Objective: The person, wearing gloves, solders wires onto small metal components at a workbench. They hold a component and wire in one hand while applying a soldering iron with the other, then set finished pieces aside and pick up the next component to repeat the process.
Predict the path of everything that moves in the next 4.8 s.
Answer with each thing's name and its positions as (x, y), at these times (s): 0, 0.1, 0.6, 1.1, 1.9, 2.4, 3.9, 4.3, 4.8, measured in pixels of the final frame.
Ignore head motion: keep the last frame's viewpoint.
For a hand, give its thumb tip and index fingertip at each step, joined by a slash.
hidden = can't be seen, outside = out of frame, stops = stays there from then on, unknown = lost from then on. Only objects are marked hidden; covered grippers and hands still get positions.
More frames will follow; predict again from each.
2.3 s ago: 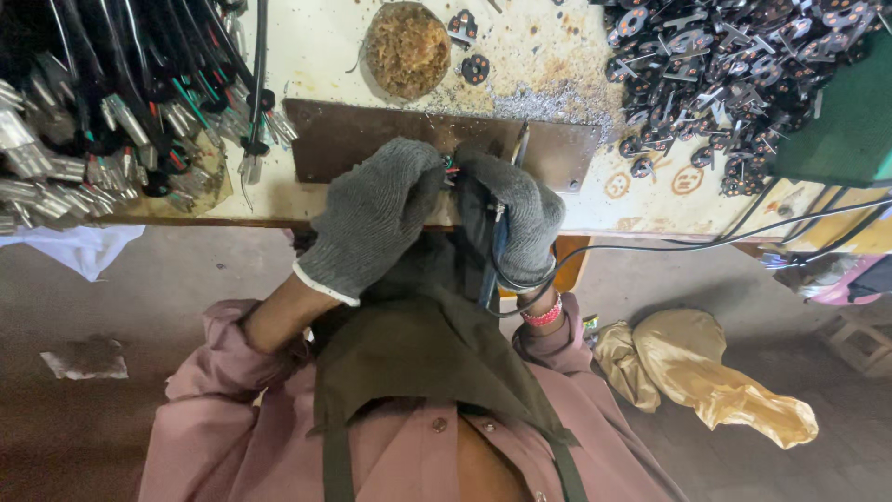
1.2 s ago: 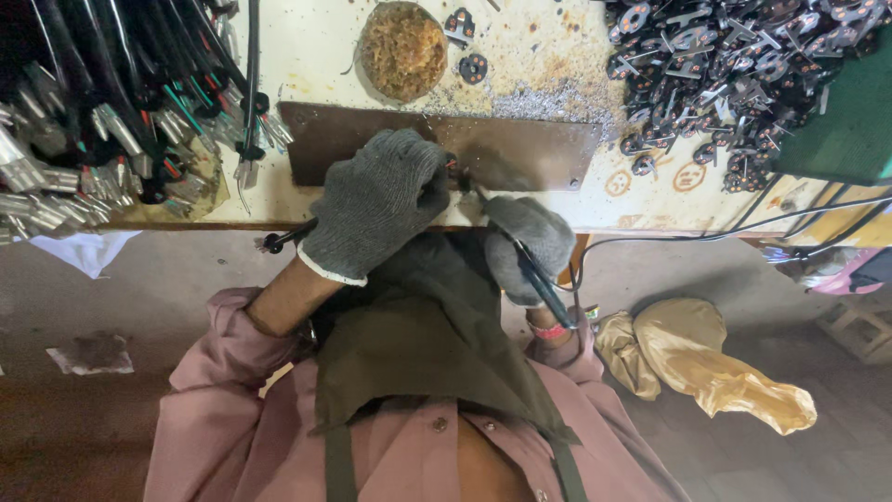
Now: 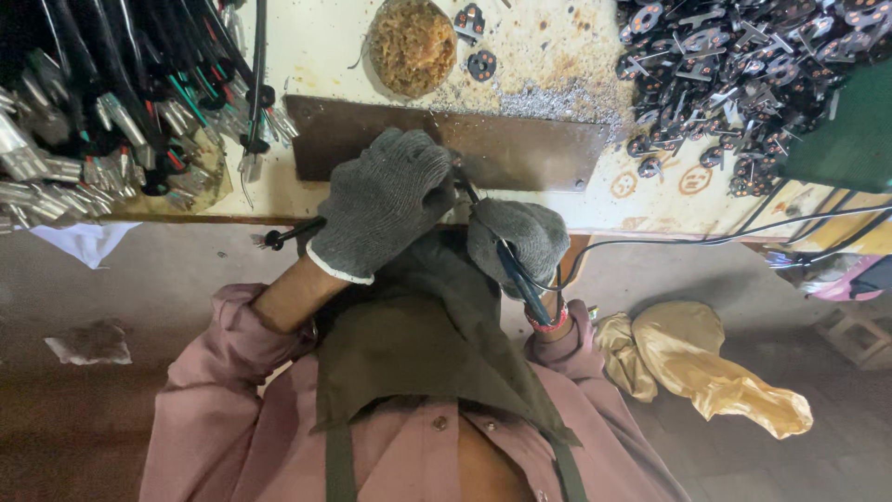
blue-handled soldering iron: (503, 248) (507, 248) (508, 243) (515, 239) (559, 225) (536, 85) (551, 189) (571, 217) (502, 215)
black cable with coloured wires: (355, 209) (356, 208) (356, 209) (356, 206) (357, 205) (330, 198) (330, 198) (353, 202) (366, 205)
small round black switch plate: (456, 170) (456, 170) (456, 164) (456, 161) (454, 162) (420, 152) (422, 152) (455, 166) (466, 178)
left hand: (447, 187)/(441, 168) (446, 188)/(439, 170) (448, 190)/(442, 174) (446, 189)/(445, 168) (441, 184)/(435, 168) (410, 165)/(403, 162) (413, 166)/(399, 170) (442, 188)/(442, 168) (446, 202)/(444, 175)
right hand: (471, 229)/(488, 218) (472, 230)/(488, 218) (474, 225)/(489, 213) (477, 221)/(489, 208) (524, 215)/(535, 196) (521, 22)/outside (510, 161)/(526, 140) (516, 175)/(525, 158) (480, 202)/(475, 187)

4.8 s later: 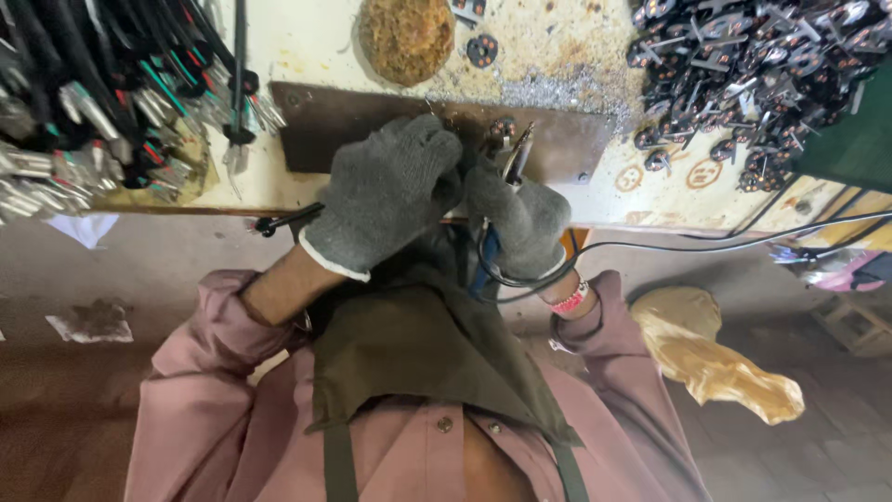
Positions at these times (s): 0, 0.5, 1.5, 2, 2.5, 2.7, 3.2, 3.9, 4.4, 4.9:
blue-handled soldering iron: (502, 206) (580, 203) (572, 202) (586, 229) (537, 216) (543, 217) (533, 243) (527, 215) (545, 204) (545, 195)
black cable with coloured wires: hidden hidden (171, 23) (383, 227) (383, 224) (386, 226) (386, 210) (374, 213) (382, 217) (306, 153)
small round black switch plate: (502, 134) (502, 134) (502, 134) (502, 134) (502, 134) (502, 134) (502, 134) (502, 134) (502, 134) (479, 125)
left hand: (444, 192)/(442, 165) (468, 137)/(484, 83) (320, 141)/(303, 85) (432, 217)/(436, 200) (433, 220)/(432, 189) (440, 212)/(440, 189) (427, 204)/(434, 178) (435, 194)/(435, 182) (444, 199)/(443, 195) (375, 109)/(359, 113)
right hand: (479, 192)/(474, 177) (544, 167)/(564, 148) (545, 169)/(567, 155) (526, 190)/(544, 177) (475, 196)/(527, 173) (472, 200)/(522, 172) (484, 203)/(518, 186) (479, 199)/(514, 165) (489, 176)/(537, 153) (486, 152)/(536, 139)

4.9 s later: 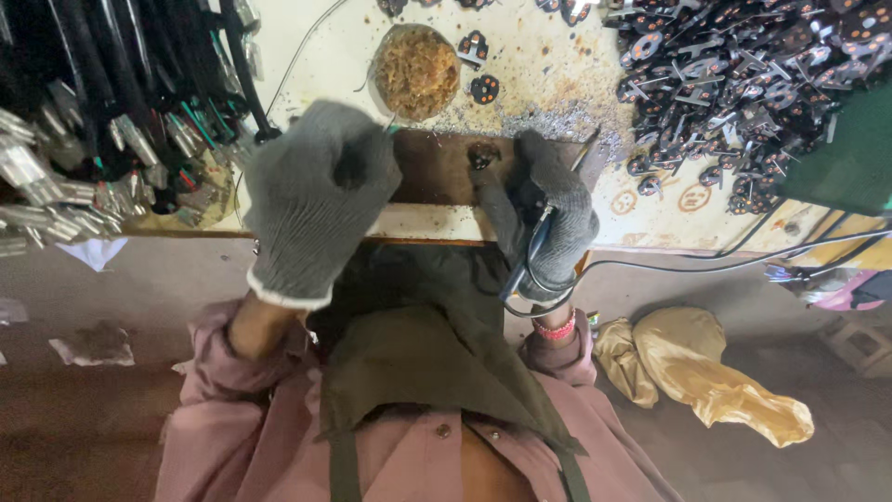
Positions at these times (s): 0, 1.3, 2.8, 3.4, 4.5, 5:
blue-handled soldering iron: (545, 219) (522, 246) (522, 238) (525, 236) (484, 243) (520, 237)
black cable with coloured wires: (323, 181) (366, 208) (365, 204) (364, 202) (363, 212) (378, 222)
small round black switch plate: (482, 155) (465, 156) (465, 156) (465, 156) (460, 162) (451, 166)
left hand: (387, 141)/(372, 145) (456, 185)/(448, 162) (461, 181)/(453, 166) (460, 183)/(448, 173) (453, 182)/(438, 175) (435, 213)/(447, 194)
right hand: (489, 180)/(536, 167) (497, 235)/(507, 214) (491, 220)/(505, 205) (493, 217)/(502, 198) (462, 224)/(467, 208) (479, 226)/(500, 196)

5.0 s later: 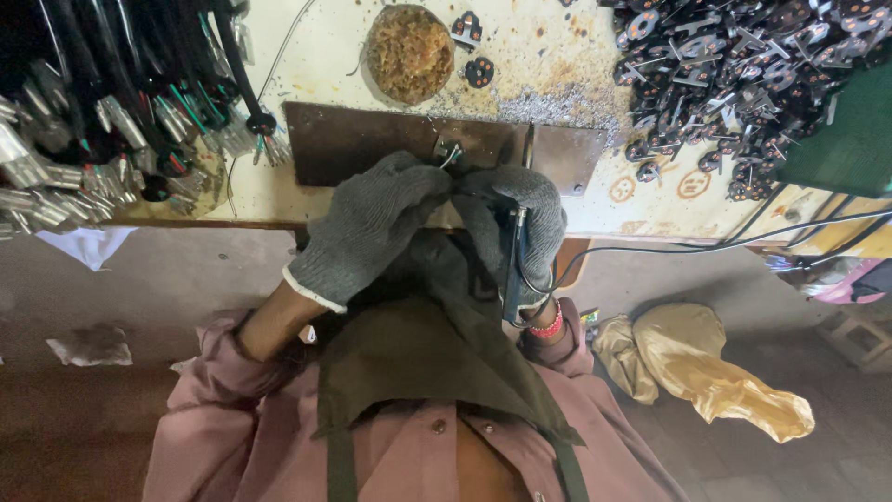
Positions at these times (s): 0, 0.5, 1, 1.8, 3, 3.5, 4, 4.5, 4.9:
blue-handled soldering iron: (519, 226) (529, 229) (540, 220) (540, 215) (502, 221) (505, 209) (509, 246) stops
black cable with coloured wires: (374, 212) (374, 214) (380, 218) (287, 106) (376, 208) (372, 206) stops
small round black switch plate: (447, 153) (454, 163) (463, 179) outside (460, 167) (464, 165) (457, 164) stops
left hand: (432, 202)/(443, 182) (445, 205)/(446, 187) (444, 211)/(447, 199) (344, 51)/(336, 55) (445, 169)/(438, 161) (444, 169)/(439, 157) (448, 169)/(438, 156) (452, 187)/(446, 165) (450, 177)/(441, 162)
right hand: (476, 216)/(497, 185) (514, 234)/(509, 190) (474, 206)/(519, 171) (500, 196)/(540, 179) (471, 181)/(482, 163) (459, 185)/(486, 161) (492, 237)/(497, 212) (486, 233)/(493, 210) (482, 234)/(490, 210)

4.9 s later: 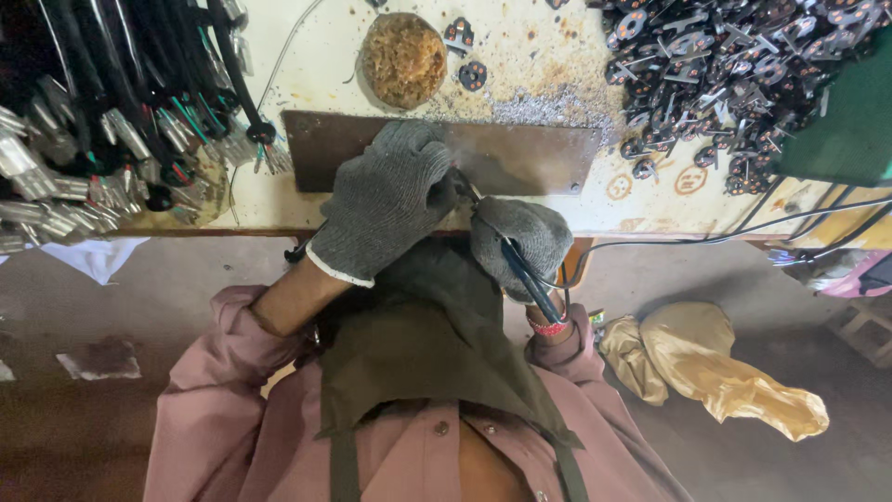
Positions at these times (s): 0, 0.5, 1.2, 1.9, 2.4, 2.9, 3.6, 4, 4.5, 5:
blue-handled soldering iron: (506, 247) (507, 247) (507, 247) (567, 229) (647, 135) (513, 229) (491, 227) (574, 224) (563, 216) (558, 207)
black cable with coloured wires: (368, 211) (368, 212) (369, 212) (363, 214) (349, 197) (350, 198) (369, 206) (388, 214) (334, 127) (263, 10)
small round black switch plate: (453, 170) (453, 168) (453, 167) (447, 170) (418, 155) (417, 160) (460, 188) (488, 206) hidden hidden
left hand: (448, 180)/(438, 166) (450, 191)/(440, 166) (454, 192)/(439, 176) (437, 183)/(431, 165) (405, 163)/(397, 164) (409, 164)/(401, 156) (451, 199)/(450, 168) (401, 214)/(401, 182) (280, 21)/outside (316, 146)/(324, 93)
right hand: (482, 236)/(489, 213) (479, 239)/(488, 217) (476, 235)/(488, 214) (538, 236)/(554, 209) (603, 96)/(628, 90) (503, 200)/(495, 173) (484, 206)/(482, 195) (556, 185)/(566, 171) (547, 176)/(548, 170) (526, 182)/(544, 163)

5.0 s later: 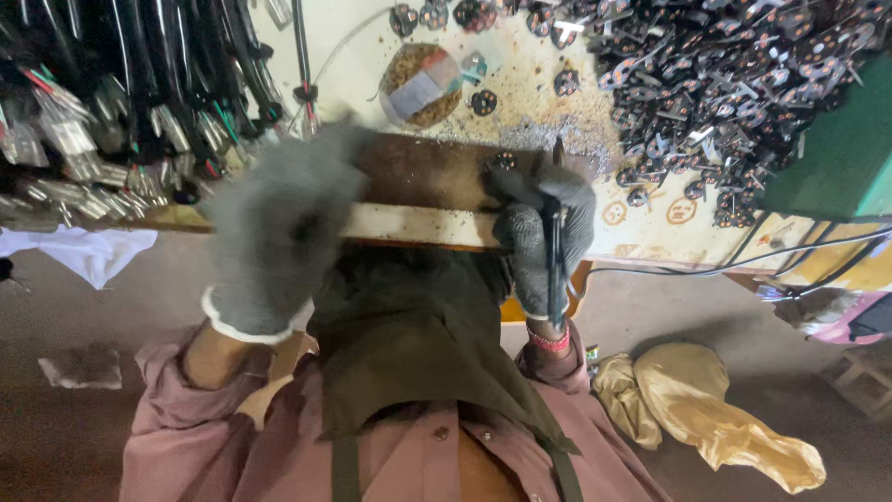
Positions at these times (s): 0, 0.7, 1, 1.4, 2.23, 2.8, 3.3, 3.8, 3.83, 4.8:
blue-handled soldering iron: (555, 230) (521, 247) (494, 247) (495, 257) (517, 257) (511, 261) (534, 262) (489, 263) (489, 264) (518, 229)
black cable with coloured wires: (328, 160) (366, 239) (360, 233) (358, 226) (388, 230) (384, 222) (384, 246) (383, 239) (384, 240) (336, 156)
left hand: (336, 158)/(347, 111) (414, 232)/(412, 220) (406, 229)/(405, 213) (407, 224)/(407, 210) (438, 229)/(434, 213) (433, 219)/(428, 204) (442, 243)/(444, 223) (440, 224)/(439, 213) (439, 225)/(439, 214) (406, 117)/(393, 109)
right hand: (525, 205)/(543, 189) (474, 224)/(502, 198) (433, 238)/(479, 201) (431, 232)/(467, 209) (454, 228)/(497, 213) (454, 232)/(509, 211) (472, 232)/(522, 221) (443, 243)/(474, 210) (446, 241)/(477, 209) (477, 187)/(518, 173)

